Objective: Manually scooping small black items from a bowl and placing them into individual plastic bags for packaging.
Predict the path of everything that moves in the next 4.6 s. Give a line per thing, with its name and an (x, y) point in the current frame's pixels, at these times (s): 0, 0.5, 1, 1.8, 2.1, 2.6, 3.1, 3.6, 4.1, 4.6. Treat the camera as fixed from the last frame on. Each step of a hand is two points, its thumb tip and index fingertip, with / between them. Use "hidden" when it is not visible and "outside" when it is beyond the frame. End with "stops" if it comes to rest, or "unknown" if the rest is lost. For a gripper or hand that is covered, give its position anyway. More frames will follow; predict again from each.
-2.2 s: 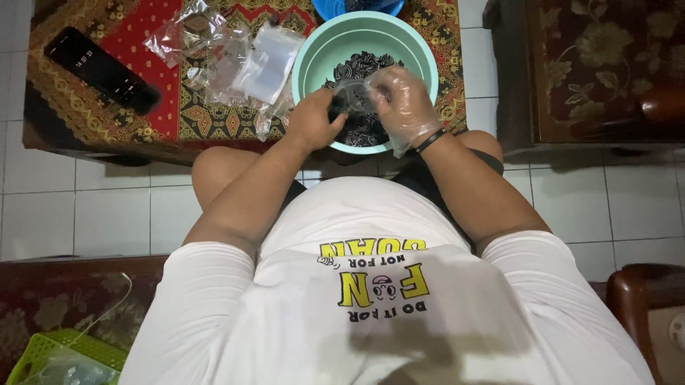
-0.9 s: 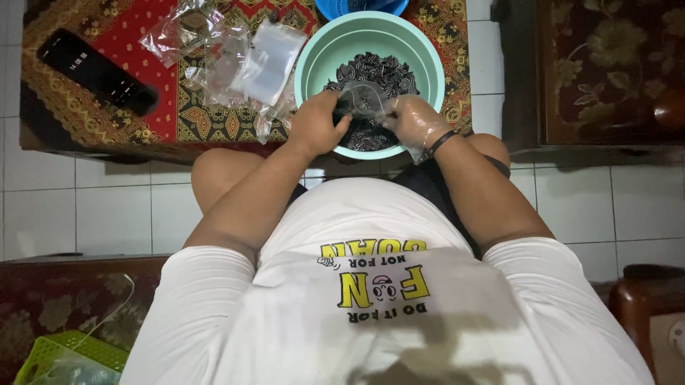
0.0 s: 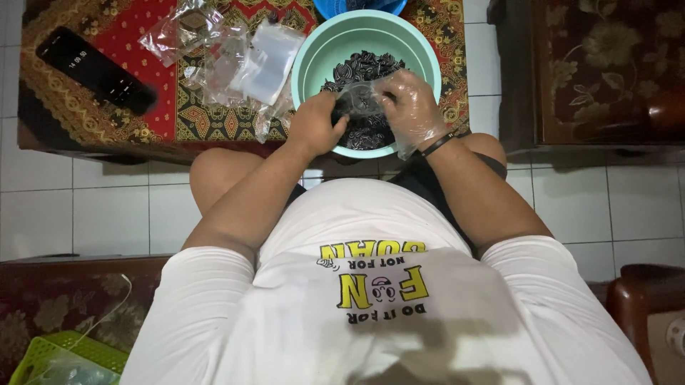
right hand: (376, 95)/(377, 92) (375, 105)/(372, 102) (378, 107)/(374, 103) (379, 103)/(374, 99) (376, 103)/(373, 100) (393, 101)/(395, 107) (374, 134)/(392, 136) (388, 133)/(394, 136) (384, 115)/(382, 112) (391, 89)/(389, 92)

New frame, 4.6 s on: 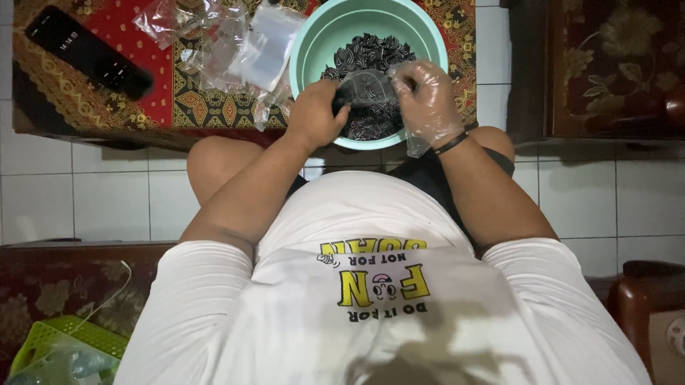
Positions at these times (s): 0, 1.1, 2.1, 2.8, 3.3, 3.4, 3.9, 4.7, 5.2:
right hand: (396, 78)/(395, 80) (388, 89)/(387, 88) (395, 86)/(393, 89) (395, 92)/(387, 91) (390, 99)/(386, 95) (388, 99)/(386, 96) (386, 100)/(383, 98) (407, 83)/(401, 83) (387, 97)/(376, 88)

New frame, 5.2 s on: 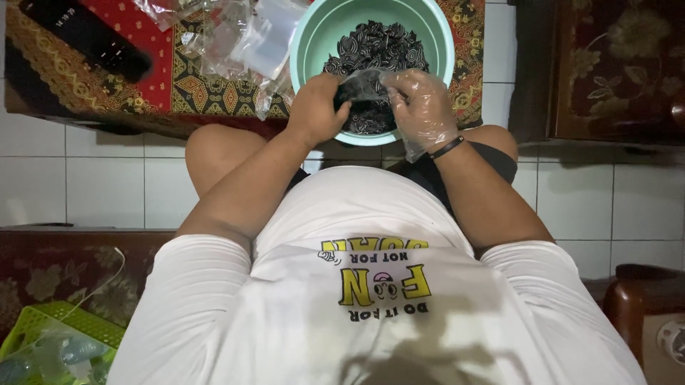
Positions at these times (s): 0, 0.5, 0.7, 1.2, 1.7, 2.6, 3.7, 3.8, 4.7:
left hand: (349, 103)/(345, 86) (351, 103)/(348, 76) (360, 106)/(350, 82) (355, 98)/(348, 83) (353, 96)/(346, 82) (353, 97)/(347, 69) stops
right hand: (394, 91)/(383, 81) (386, 103)/(378, 93) (387, 114)/(380, 118) (403, 124)/(397, 122) (379, 100)/(375, 96) (368, 74)/(371, 74) (387, 97)/(378, 93) (371, 108)/(377, 105) (396, 67)/(388, 61)

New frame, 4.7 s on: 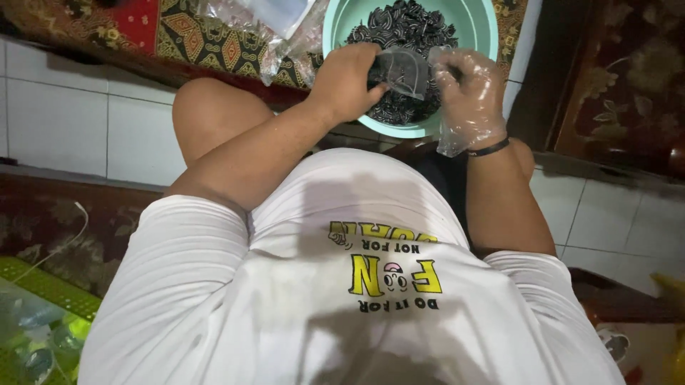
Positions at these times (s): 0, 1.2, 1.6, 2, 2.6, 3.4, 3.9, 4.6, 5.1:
right hand: (441, 69)/(435, 62) (427, 80)/(415, 71) (423, 80)/(414, 70) (409, 77)/(413, 67) (409, 124)/(411, 126) (419, 120)/(420, 126) (425, 124)/(424, 129) (428, 126)/(436, 131) (423, 129)/(417, 123)

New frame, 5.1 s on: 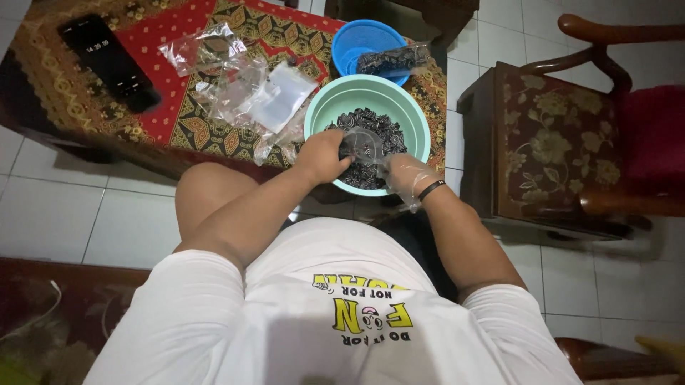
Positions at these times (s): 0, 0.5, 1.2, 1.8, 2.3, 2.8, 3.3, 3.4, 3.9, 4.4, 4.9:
right hand: (388, 182)/(383, 180) (393, 140)/(390, 135) (376, 150)/(378, 148) (374, 186)/(377, 186) (380, 155)/(377, 153) (371, 144)/(373, 139) (368, 171)/(370, 171) (372, 180)/(379, 184) (367, 168)/(373, 173) (389, 144)/(383, 145) (368, 178)/(367, 187)

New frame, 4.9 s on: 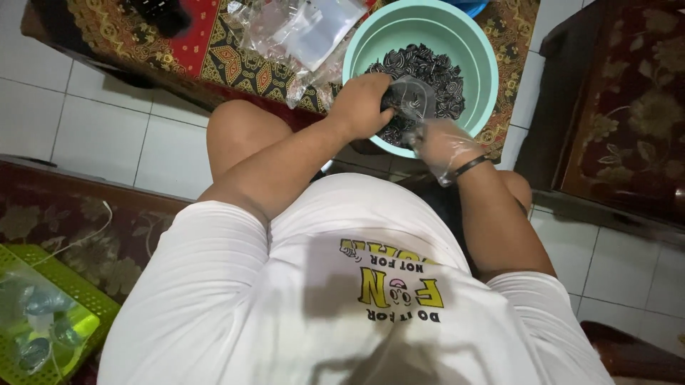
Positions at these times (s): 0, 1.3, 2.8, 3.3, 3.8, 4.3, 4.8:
left hand: (392, 112)/(387, 96) (388, 110)/(383, 97) (393, 110)/(386, 80) stops
right hand: (409, 138)/(406, 148) (445, 89)/(441, 83) (421, 143)/(421, 146) (443, 98)/(440, 94) (445, 85)/(438, 74) (421, 138)/(424, 143) (428, 114)/(421, 113)

